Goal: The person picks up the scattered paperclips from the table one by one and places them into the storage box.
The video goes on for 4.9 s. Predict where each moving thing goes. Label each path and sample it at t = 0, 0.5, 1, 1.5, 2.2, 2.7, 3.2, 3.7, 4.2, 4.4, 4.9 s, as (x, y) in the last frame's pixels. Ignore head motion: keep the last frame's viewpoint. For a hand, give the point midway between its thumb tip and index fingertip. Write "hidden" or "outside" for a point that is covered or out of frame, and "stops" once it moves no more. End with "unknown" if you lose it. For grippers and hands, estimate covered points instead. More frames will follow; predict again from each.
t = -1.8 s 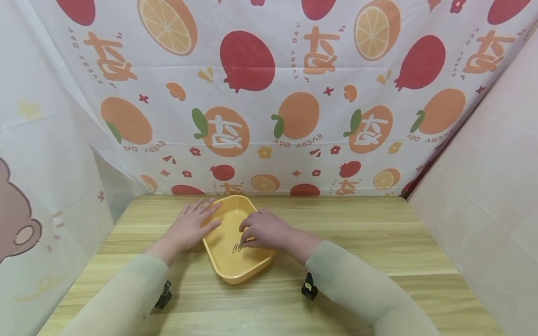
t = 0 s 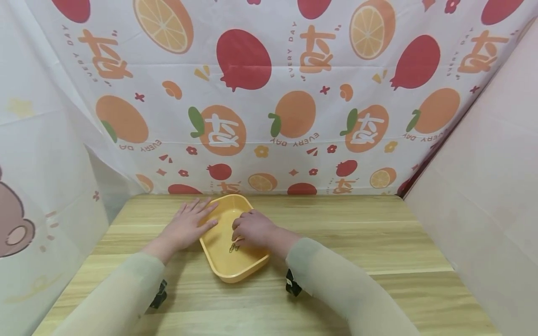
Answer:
right hand: (220, 245) (223, 237) (237, 232) (257, 234) (280, 252) (292, 264) (295, 268) stops

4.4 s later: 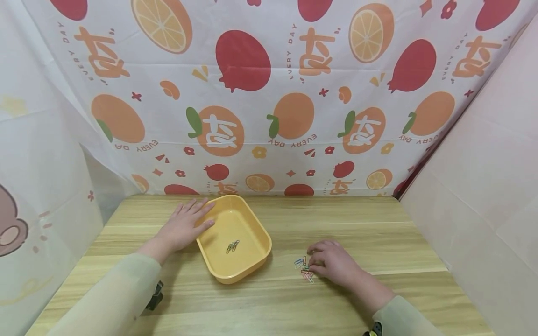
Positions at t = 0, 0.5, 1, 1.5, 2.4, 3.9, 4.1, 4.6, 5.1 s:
yellow-green paperclip: (306, 268) (307, 267) (307, 265) (303, 260) (294, 250) (252, 238) (246, 240) (235, 244) (231, 247)
right hand: (295, 270) (296, 270) (296, 266) (293, 261) (282, 250) (240, 239) (235, 240) (224, 245) (217, 247)

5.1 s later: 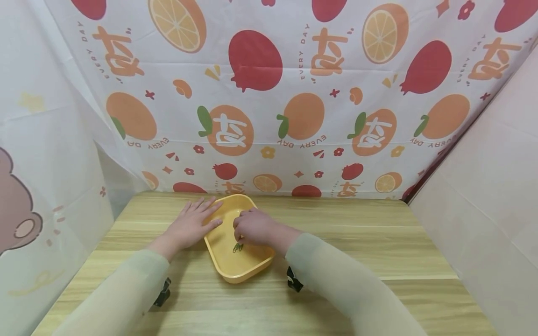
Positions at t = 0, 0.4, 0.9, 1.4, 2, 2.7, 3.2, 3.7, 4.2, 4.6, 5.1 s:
right hand: (225, 245) (223, 247) (224, 245) (223, 242) (224, 236) (239, 233) (254, 235) (272, 242) (288, 254) (299, 267) (303, 275)

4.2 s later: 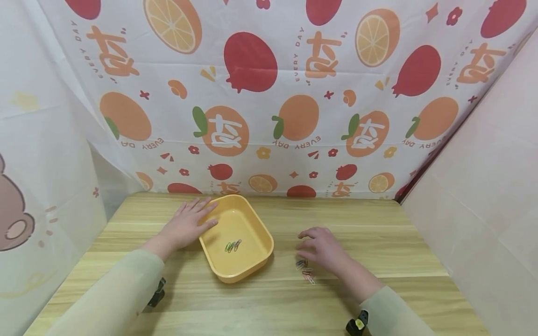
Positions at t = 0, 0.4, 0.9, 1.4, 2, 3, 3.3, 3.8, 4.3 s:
right hand: (283, 254) (294, 267) (298, 275) (300, 276) (300, 276) (302, 279) (302, 279) (302, 277) (301, 273)

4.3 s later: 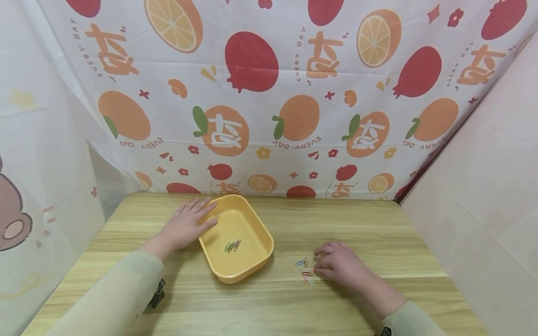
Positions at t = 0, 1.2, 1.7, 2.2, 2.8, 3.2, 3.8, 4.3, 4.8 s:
pink paperclip: (314, 273) (301, 239) (284, 234) (255, 231) (240, 239) (235, 242) (232, 245) stops
right hand: (301, 274) (290, 241) (271, 236) (243, 233) (230, 239) (222, 245) (219, 247) (216, 245) (218, 236)

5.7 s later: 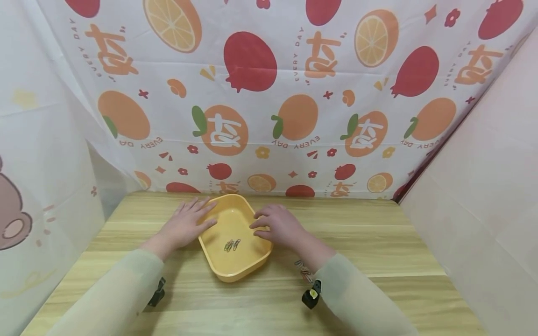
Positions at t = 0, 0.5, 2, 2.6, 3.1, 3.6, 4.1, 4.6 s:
right hand: (238, 233) (258, 237) (295, 282) (294, 282) (295, 280) stops

